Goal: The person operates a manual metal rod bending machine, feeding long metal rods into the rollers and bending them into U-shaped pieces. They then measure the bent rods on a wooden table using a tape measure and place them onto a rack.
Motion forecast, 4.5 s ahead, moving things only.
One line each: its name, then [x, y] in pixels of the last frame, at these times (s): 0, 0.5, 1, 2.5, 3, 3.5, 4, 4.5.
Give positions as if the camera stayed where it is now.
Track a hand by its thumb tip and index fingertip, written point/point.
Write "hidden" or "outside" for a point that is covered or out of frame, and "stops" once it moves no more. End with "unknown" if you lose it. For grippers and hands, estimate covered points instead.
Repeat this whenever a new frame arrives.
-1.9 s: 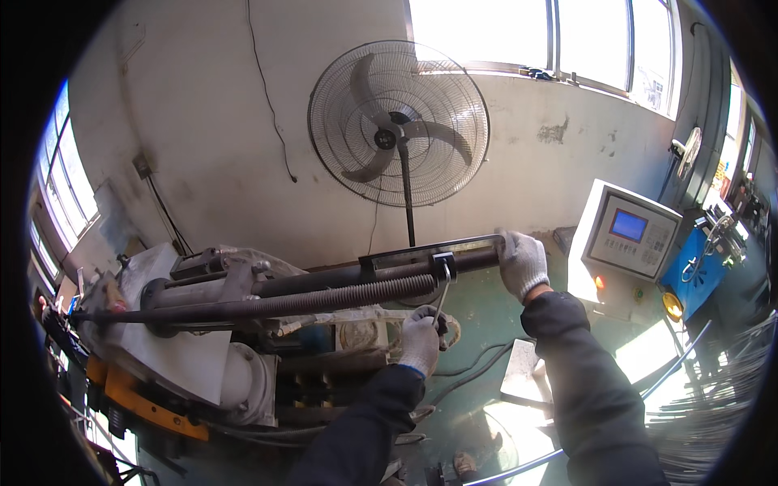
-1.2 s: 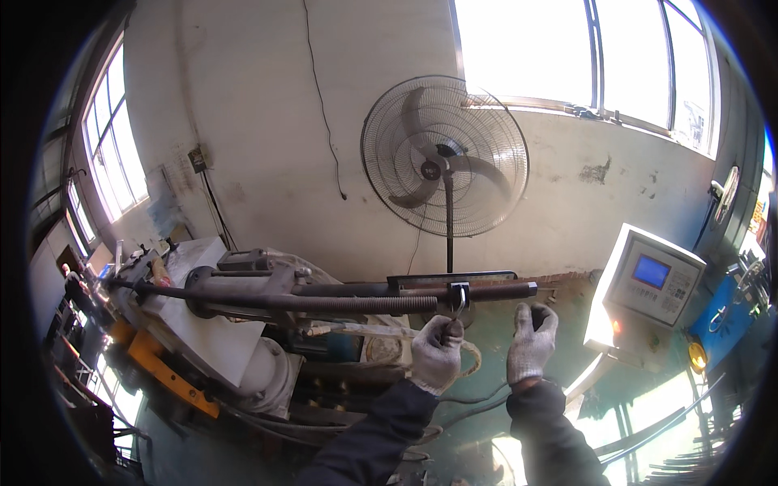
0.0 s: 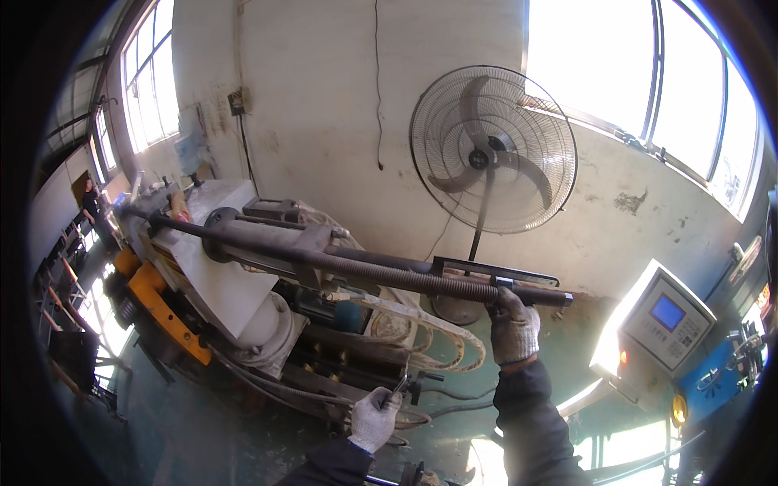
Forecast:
metal hex key: [400, 385] [397, 380] [400, 382] [411, 388] [544, 418] [663, 416] [695, 420] [706, 417]
left hand: [399, 396]/[395, 403] [396, 394]/[390, 400] [399, 395]/[393, 402] [409, 395]/[402, 403] [402, 384]/[398, 377] [658, 427]/[650, 432] [693, 426]/[685, 431] [706, 423]/[699, 428]
right hand: [505, 290]/[501, 285] [503, 293]/[506, 281] [506, 293]/[507, 283] [490, 316]/[490, 307] [612, 448]/[616, 441] [601, 470]/[600, 467] outside unknown

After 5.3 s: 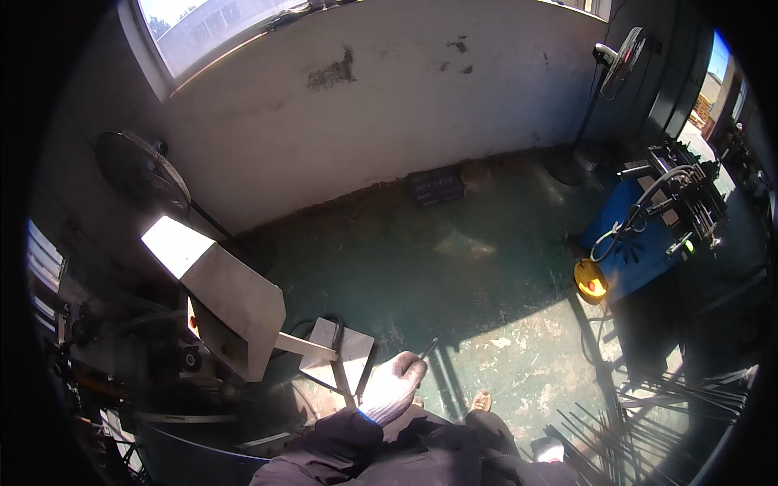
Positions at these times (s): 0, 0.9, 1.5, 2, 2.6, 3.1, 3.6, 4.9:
metal hex key: [428, 350] [431, 143] [284, 160] [208, 211] [152, 253] [122, 275] [103, 310] [110, 322]
left hand: [420, 365]/[418, 367] [372, 206]/[368, 208] [228, 150]/[226, 155] [110, 239]/[109, 246] [85, 327]/[92, 340] [97, 334]/[105, 334] stops
right hand: [534, 444]/[535, 445] [426, 153]/[426, 159] [289, 158]/[288, 159] [210, 206]/[212, 210] [155, 248]/[156, 252] [123, 272]/[124, 276] [105, 305]/[104, 308] [113, 317]/[108, 319]

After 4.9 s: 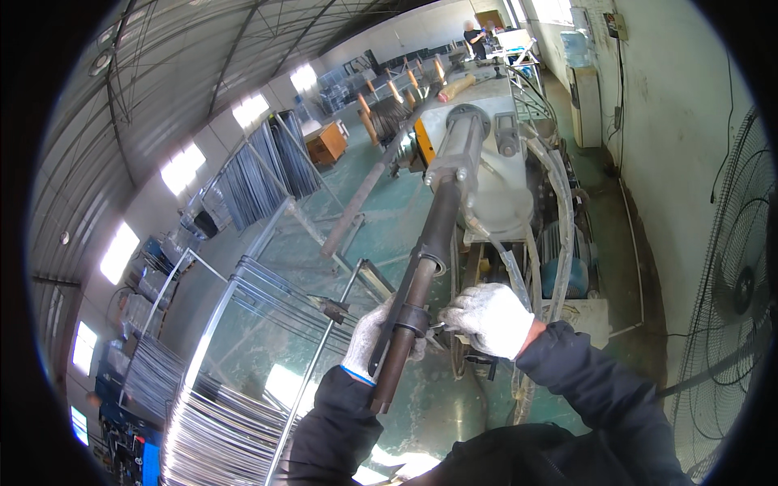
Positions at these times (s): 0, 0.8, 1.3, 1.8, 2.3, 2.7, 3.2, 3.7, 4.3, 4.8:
metal hex key: [442, 326] [451, 331] [440, 332] [447, 330] [467, 293] [468, 298] [453, 320] [448, 329] [440, 339] [462, 322]
left hand: [391, 295]/[415, 303] [396, 294]/[417, 302] [393, 301]/[419, 304] [391, 299]/[417, 304] [393, 302]/[413, 303] [396, 303]/[414, 306] [402, 305]/[415, 299] [386, 301]/[407, 304] [390, 306]/[410, 316] [367, 367]/[370, 370]
right hand: [460, 327]/[447, 318] [463, 343]/[461, 343] [443, 333]/[442, 331] [462, 333]/[452, 326] [462, 336]/[438, 326] [454, 337]/[439, 326] [462, 310]/[467, 302] [467, 333]/[471, 341] [453, 340]/[451, 342] [472, 321]/[471, 324]

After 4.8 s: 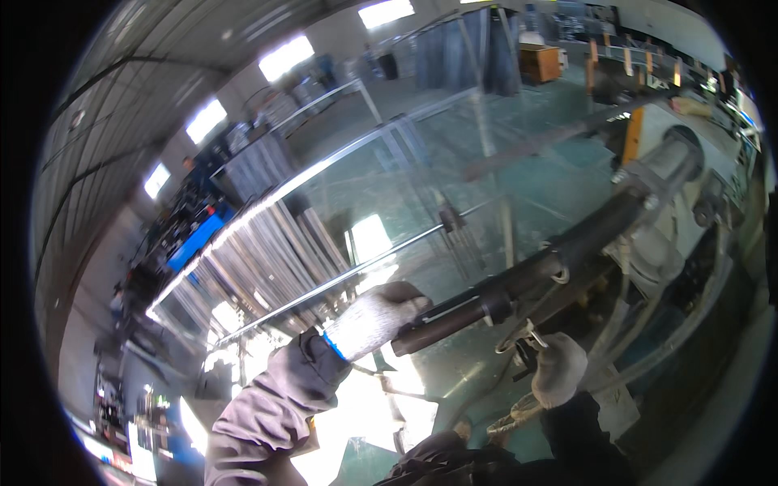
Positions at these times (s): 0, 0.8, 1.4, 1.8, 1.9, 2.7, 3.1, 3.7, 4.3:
metal hex key: [535, 335] hidden hidden hidden hidden [225, 340] [243, 309] [291, 293] [348, 262]
left hand: [424, 305]/[426, 306] [160, 439]/[162, 438] [227, 474]/[230, 473] [217, 448]/[220, 447] [212, 438]/[214, 436] [217, 353]/[221, 354] [237, 319]/[238, 322] [282, 300]/[281, 304] [336, 273]/[337, 278]
right hand: [542, 345]/[541, 343] [404, 436]/[412, 425] [342, 462]/[349, 457] [321, 457]/[325, 454] [291, 444]/[295, 442] [225, 335]/[235, 339] [244, 339]/[250, 342] [241, 342]/[242, 350] [270, 326]/[281, 351]

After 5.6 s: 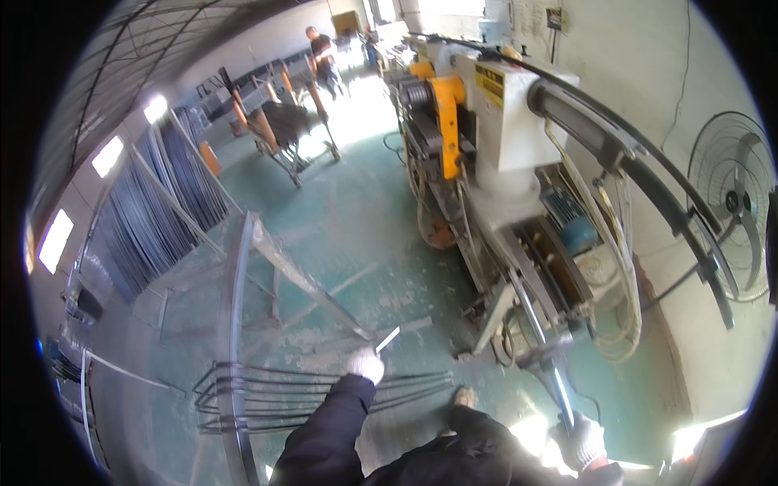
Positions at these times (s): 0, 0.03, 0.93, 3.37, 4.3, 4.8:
metal hex key: [387, 340] [391, 340] [395, 255] hidden hidden hidden
left hand: [383, 350]/[380, 351] [382, 351]/[379, 353] [393, 269]/[395, 277] [400, 78]/[402, 74] [320, 107]/[321, 108] [279, 103]/[278, 103]
right hand: [556, 433]/[566, 424] [555, 429]/[564, 418] [604, 324]/[597, 326] [471, 35]/[477, 37] unknown

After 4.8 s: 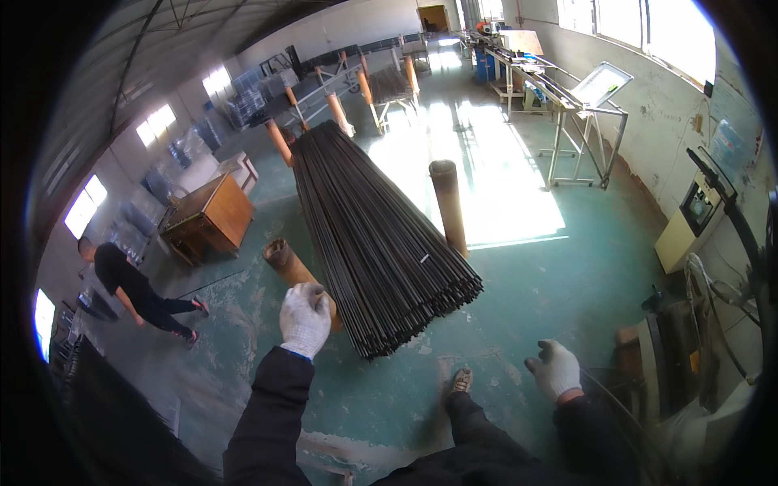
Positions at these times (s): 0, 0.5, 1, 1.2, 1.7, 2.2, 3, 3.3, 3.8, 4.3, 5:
bunch of long dark metal rods: hidden hidden [394, 205] [395, 202] [390, 200] [408, 237] [458, 333] [564, 443] outside hidden hidden
left hand: [324, 297]/[320, 292] [289, 247]/[279, 242] [292, 245]/[281, 240] [292, 245]/[282, 241] [295, 248]/[285, 245] [325, 236]/[317, 238] [451, 301]/[456, 309] [535, 304]/[547, 318] [688, 377]/[691, 383] [695, 349]/[696, 351] [707, 401]/[703, 417]
right hand: [531, 363]/[545, 344] [440, 280]/[460, 264] [440, 279]/[453, 278] [443, 270]/[455, 274] [441, 258]/[438, 269] [473, 355]/[486, 363] outside unknown

